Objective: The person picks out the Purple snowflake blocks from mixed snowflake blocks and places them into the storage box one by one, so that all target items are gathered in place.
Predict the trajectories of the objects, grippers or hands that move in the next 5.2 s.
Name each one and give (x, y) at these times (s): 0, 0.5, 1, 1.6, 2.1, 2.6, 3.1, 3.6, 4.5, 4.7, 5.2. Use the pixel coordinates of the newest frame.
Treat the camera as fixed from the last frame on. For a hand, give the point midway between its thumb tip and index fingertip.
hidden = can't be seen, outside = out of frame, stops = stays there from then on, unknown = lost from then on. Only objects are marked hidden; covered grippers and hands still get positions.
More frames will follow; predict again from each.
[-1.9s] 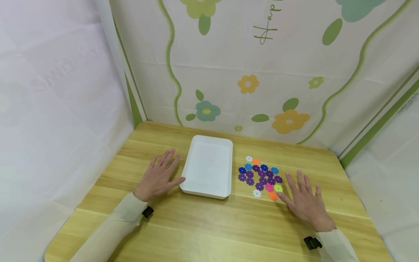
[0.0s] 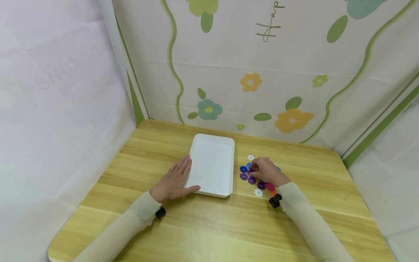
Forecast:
purple snowflake block: (251, 173) (251, 173) (250, 167) (227, 161) (203, 170) (197, 178) stops
right hand: (250, 174) (251, 173) (251, 166) (228, 159) (204, 169) (196, 176) (198, 175) (225, 163) (244, 180) stops

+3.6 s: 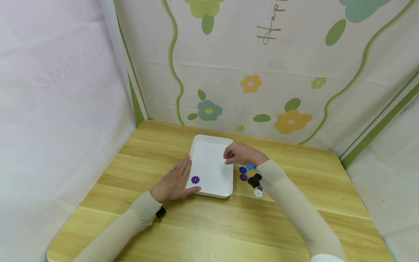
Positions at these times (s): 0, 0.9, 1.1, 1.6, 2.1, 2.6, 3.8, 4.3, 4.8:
purple snowflake block: (244, 178) (244, 178) (243, 177) (243, 177) (244, 176) (247, 169) (205, 164) (198, 168) (198, 170)
right hand: (225, 164) (244, 180) (243, 180) (243, 180) (246, 177) (249, 168) (206, 162) (198, 166) (199, 168)

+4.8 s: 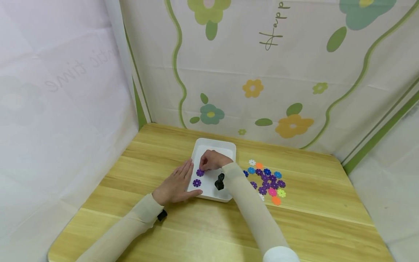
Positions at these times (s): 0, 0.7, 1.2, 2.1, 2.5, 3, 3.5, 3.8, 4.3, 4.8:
purple snowflake block: (254, 185) (254, 185) (254, 185) (253, 185) (255, 184) (253, 176) (240, 164) (227, 161) (211, 159) (205, 163)
right hand: (201, 170) (220, 165) (243, 171) (252, 187) (253, 186) (253, 176) (240, 164) (228, 161) (211, 159) (205, 162)

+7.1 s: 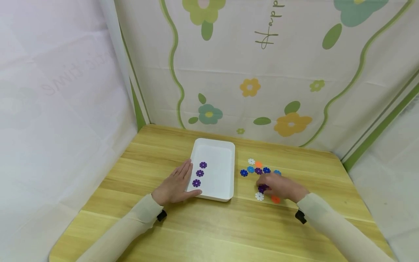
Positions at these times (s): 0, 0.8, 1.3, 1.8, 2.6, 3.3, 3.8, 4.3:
purple snowflake block: (262, 188) (262, 189) (264, 187) (257, 169) (227, 153) (207, 154) (206, 156) (205, 157)
right hand: (261, 193) (260, 192) (262, 187) (258, 168) (228, 152) (208, 154) (207, 155) (210, 154)

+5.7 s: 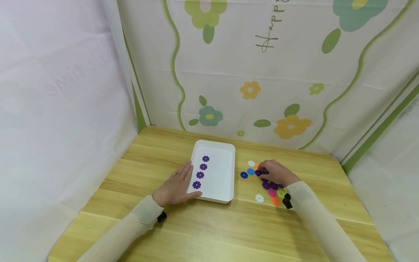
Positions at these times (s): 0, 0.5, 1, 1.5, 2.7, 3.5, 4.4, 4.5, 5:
purple snowflake block: (259, 172) (256, 172) (258, 172) (254, 165) (211, 148) (207, 151) stops
right hand: (259, 176) (257, 175) (258, 173) (256, 164) (213, 147) (210, 151) (254, 153) (261, 157) (282, 180)

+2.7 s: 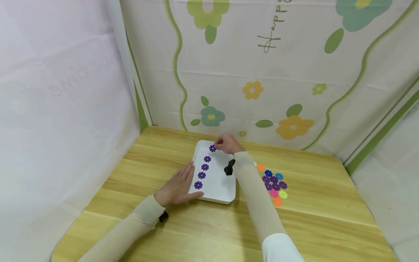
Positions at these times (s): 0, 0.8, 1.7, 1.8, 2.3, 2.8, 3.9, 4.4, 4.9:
purple snowflake block: hidden hidden (283, 185) (283, 185) (283, 185) (283, 183) (277, 179) (253, 172) (227, 177)
right hand: (215, 148) (212, 151) (255, 154) (263, 157) (284, 180) (283, 186) (280, 179) (256, 173) (228, 177)

